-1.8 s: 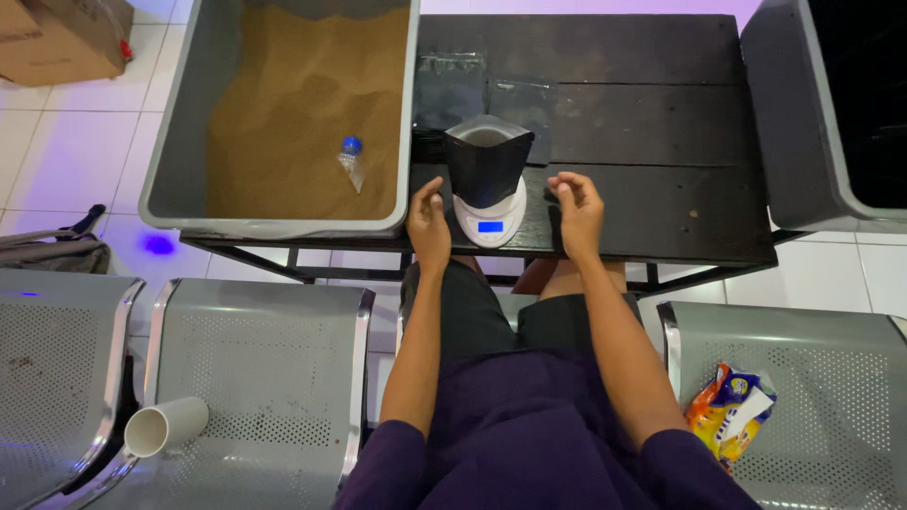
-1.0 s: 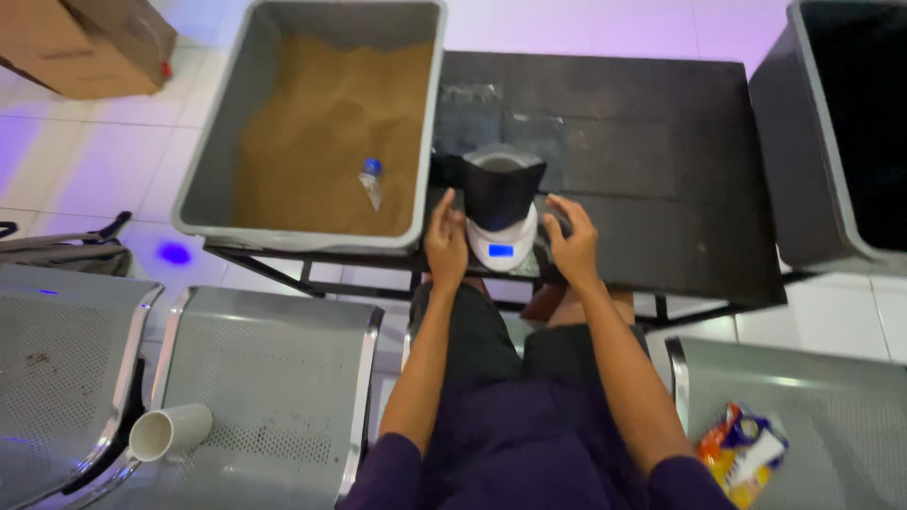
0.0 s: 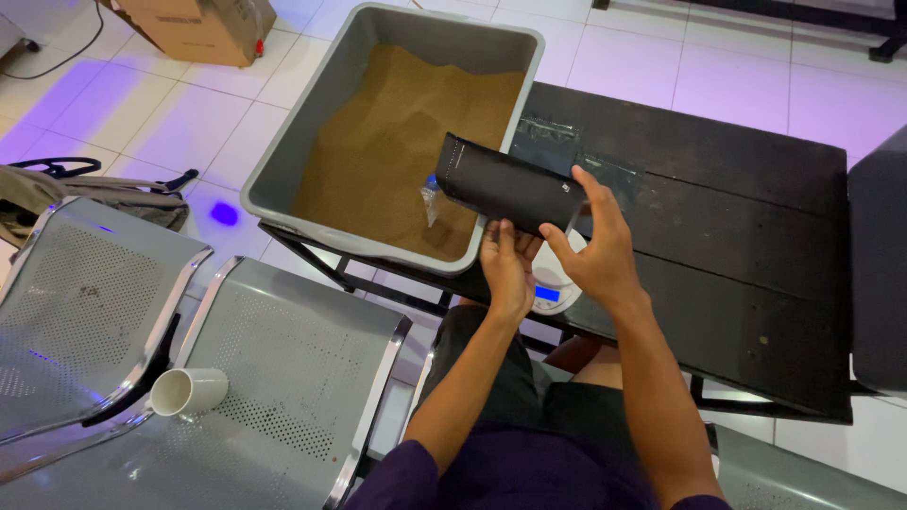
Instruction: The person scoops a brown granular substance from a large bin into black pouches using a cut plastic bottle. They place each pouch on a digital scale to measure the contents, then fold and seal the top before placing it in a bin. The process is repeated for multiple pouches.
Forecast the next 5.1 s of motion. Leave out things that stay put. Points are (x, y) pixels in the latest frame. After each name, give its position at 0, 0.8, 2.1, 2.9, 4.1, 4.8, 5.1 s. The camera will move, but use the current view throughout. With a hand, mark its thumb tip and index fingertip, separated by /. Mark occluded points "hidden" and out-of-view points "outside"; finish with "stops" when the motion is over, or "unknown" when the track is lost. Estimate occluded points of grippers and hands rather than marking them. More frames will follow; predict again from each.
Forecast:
black stand-up pouch: (510, 186) (528, 208) (573, 235) (562, 220) (524, 189) (576, 229) (576, 229)
left hand: (505, 220)/(503, 219) (501, 232)/(499, 227) (507, 240)/(513, 230) (526, 228)/(530, 224) (506, 215)/(505, 207) (505, 238)/(511, 219) (507, 242)/(515, 225)
right hand: (545, 225)/(578, 172) (572, 244)/(579, 231) (625, 273)/(622, 262) (601, 250)/(601, 245) (575, 221)/(587, 204) (625, 267)/(627, 257) (627, 268)/(625, 260)

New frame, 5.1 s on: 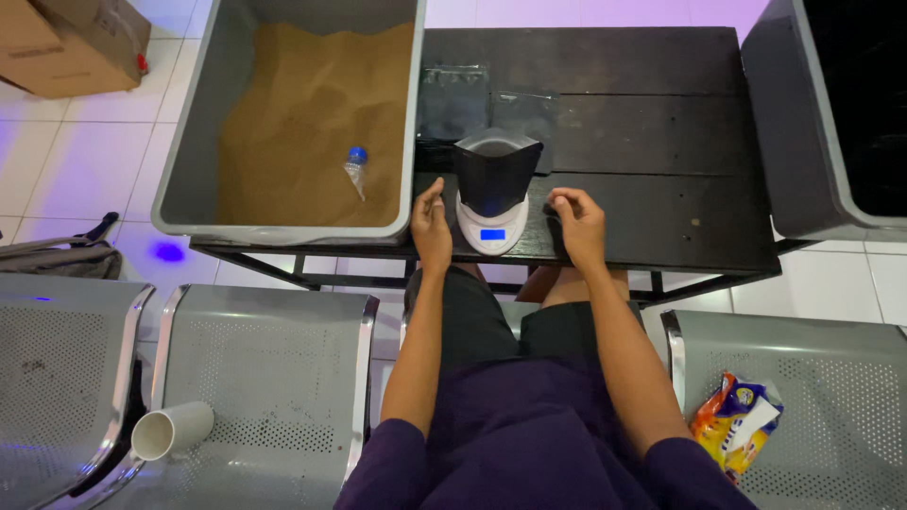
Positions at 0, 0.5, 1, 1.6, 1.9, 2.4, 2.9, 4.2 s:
black stand-up pouch: (496, 174) (496, 174) (496, 174) (496, 174) (496, 174) (496, 174) (496, 174) (497, 141)
cut plastic bottle scoop with blue cap: (356, 169) (356, 169) (356, 169) (356, 169) (356, 169) (369, 175) (376, 184) (553, 80)
left hand: (438, 203)/(441, 185) (441, 202)/(447, 188) (441, 201)/(446, 187) (442, 200)/(449, 188) (442, 198)/(449, 191) (455, 188)/(456, 179) (517, 187)/(471, 136) (509, 180)/(469, 116)
right hand: (557, 198)/(553, 191) (554, 200)/(549, 194) (554, 200)/(548, 195) (571, 145)/(566, 138) (432, 72)/(414, 57) (353, 153)/(347, 162) (386, 169)/(371, 163) (579, 92)/(570, 70)

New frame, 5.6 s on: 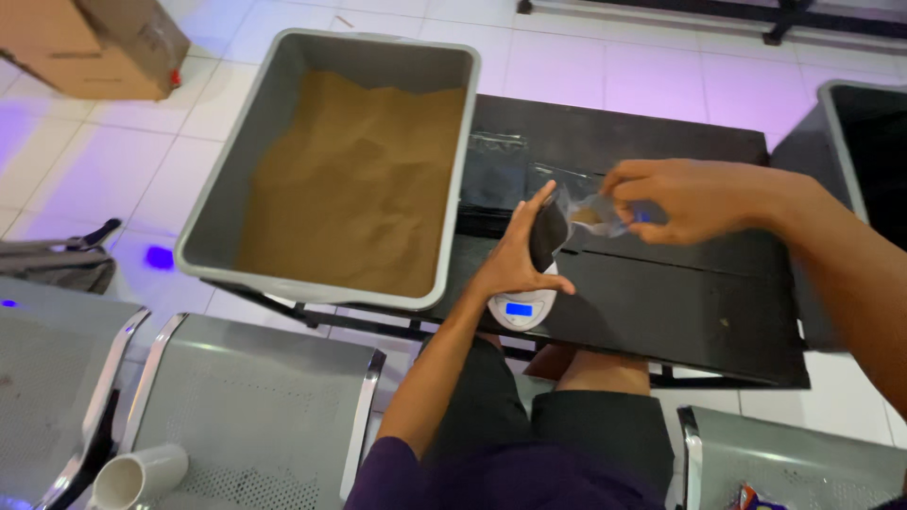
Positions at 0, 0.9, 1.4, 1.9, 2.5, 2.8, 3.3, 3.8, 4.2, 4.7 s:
black stand-up pouch: (548, 232) (539, 240) (539, 240) (557, 232) (633, 258) (638, 275) (652, 279) (653, 286) stops
cut plastic bottle scoop with blue cap: (607, 214) (360, 216) stops
left hand: (573, 292)/(551, 186) (525, 300)/(473, 209) (496, 290)/(468, 225) (557, 269)/(526, 243) (603, 247)/(605, 244) (615, 257)/(612, 249) (644, 268)/(647, 260) (651, 273)/(655, 267) (651, 275)/(652, 268) (640, 268)/(659, 265)
right hand: (638, 235)/(639, 231) (487, 187)/(472, 143) (638, 263)/(638, 253) (601, 270)/(608, 249) (627, 264)/(632, 272) (647, 271)/(647, 275) (650, 268)/(653, 263) (649, 271)/(655, 265) (651, 270)/(656, 269) (677, 283)/(667, 276)

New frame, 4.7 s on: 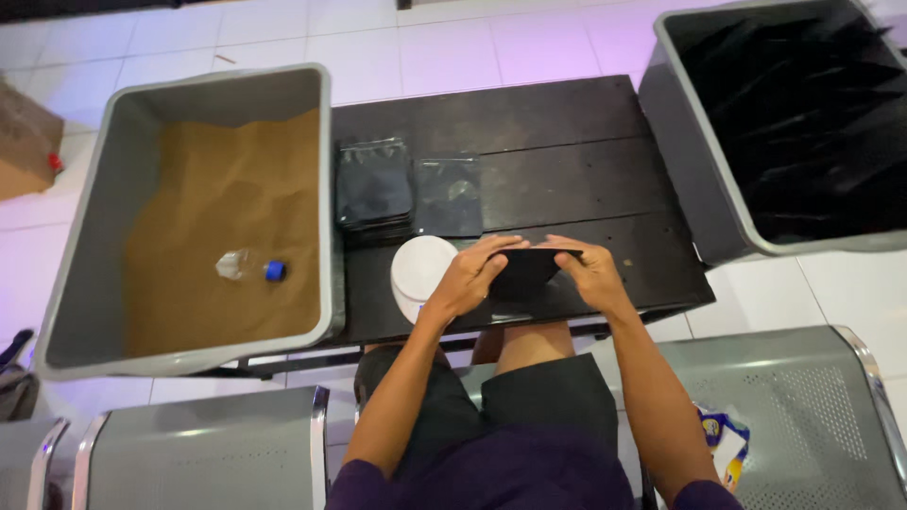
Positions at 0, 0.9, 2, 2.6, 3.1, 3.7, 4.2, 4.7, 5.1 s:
black stand-up pouch: (530, 269) (746, 105) (778, 90) hidden hidden hidden hidden hidden hidden
black stand-up pouch: (449, 197) (449, 197) (449, 197) (449, 197) (446, 188) (447, 191) (452, 184) (448, 213) (445, 221)
left hand: (504, 253)/(524, 244) (702, 114)/(734, 83) (682, 135)/(696, 98) (432, 153)/(429, 126) (424, 190)/(423, 167) (420, 183)/(403, 181) (416, 223)/(391, 189) (443, 230)/(391, 197) (452, 246)/(430, 204)
right hand: (551, 254)/(544, 248) (724, 144)/(802, 83) (708, 124)/(718, 143) (465, 231)/(450, 197) (455, 222)/(456, 217) (473, 182)/(465, 173) (480, 197)/(521, 150) (485, 210)/(478, 201) (451, 276)/(451, 220)

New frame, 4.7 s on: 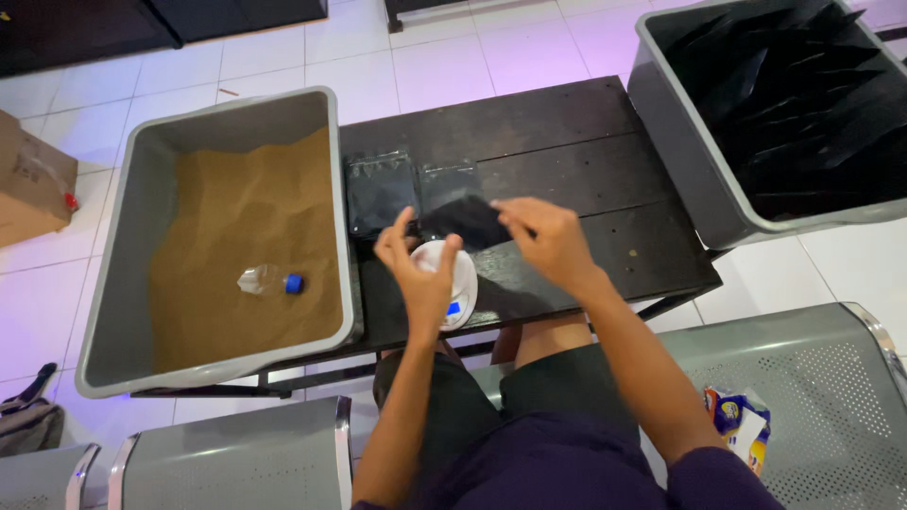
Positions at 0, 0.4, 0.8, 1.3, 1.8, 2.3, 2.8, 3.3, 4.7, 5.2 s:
black stand-up pouch: (465, 224) (463, 230) (468, 231) (470, 239) (480, 229) (480, 222) (467, 221) (500, 229) (504, 241) (238, 229)
left hand: (462, 240)/(411, 212) (472, 254)/(448, 216) (477, 254)/(458, 218) (475, 255)/(461, 223) (493, 255)/(473, 251) (477, 253)/(473, 248) (478, 261)/(470, 266) (423, 232)/(402, 208) (499, 284)/(505, 225) (266, 237)/(139, 219)
right hand: (501, 217)/(494, 210) (474, 282)/(470, 230) (477, 276)/(477, 220) (480, 268)/(475, 223) (489, 253)/(488, 256) (489, 256)/(485, 251) (506, 245)/(505, 252) (543, 269)/(537, 284) (524, 278)/(524, 257) (330, 229)/(318, 215)

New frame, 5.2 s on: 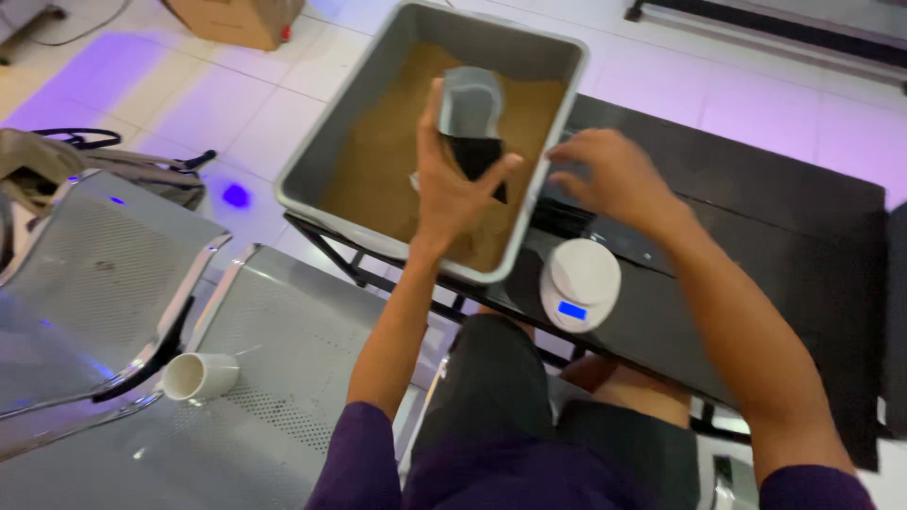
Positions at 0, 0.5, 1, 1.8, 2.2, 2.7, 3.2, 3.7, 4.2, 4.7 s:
cut plastic bottle scoop with blue cap: (418, 183) (442, 201) (488, 123) (505, 131) (484, 88) (481, 64) (465, 211) (519, 92) (459, 99) (495, 143)
black stand-up pouch: (473, 135) (362, 119) (369, 118) (400, 115) (429, 134) (421, 128) (400, 114) (421, 122) (431, 131) (399, 114)
left hand: (519, 157)/(435, 83) (407, 124)/(321, 96) (409, 124)/(326, 95) (434, 146)/(353, 92) (455, 170)/(401, 99) (450, 160)/(387, 99) (433, 140)/(360, 92) (448, 154)/(385, 92) (455, 166)/(402, 98) (429, 138)/(356, 93)
right hand: (552, 180)/(548, 160) (445, 213)/(439, 189) (497, 110)/(482, 97) (500, 135)/(486, 110) (508, 82)/(476, 67) (498, 54)/(466, 49) (462, 226)/(450, 216) (527, 101)/(513, 78) (484, 87)/(446, 91) (507, 127)/(480, 119)

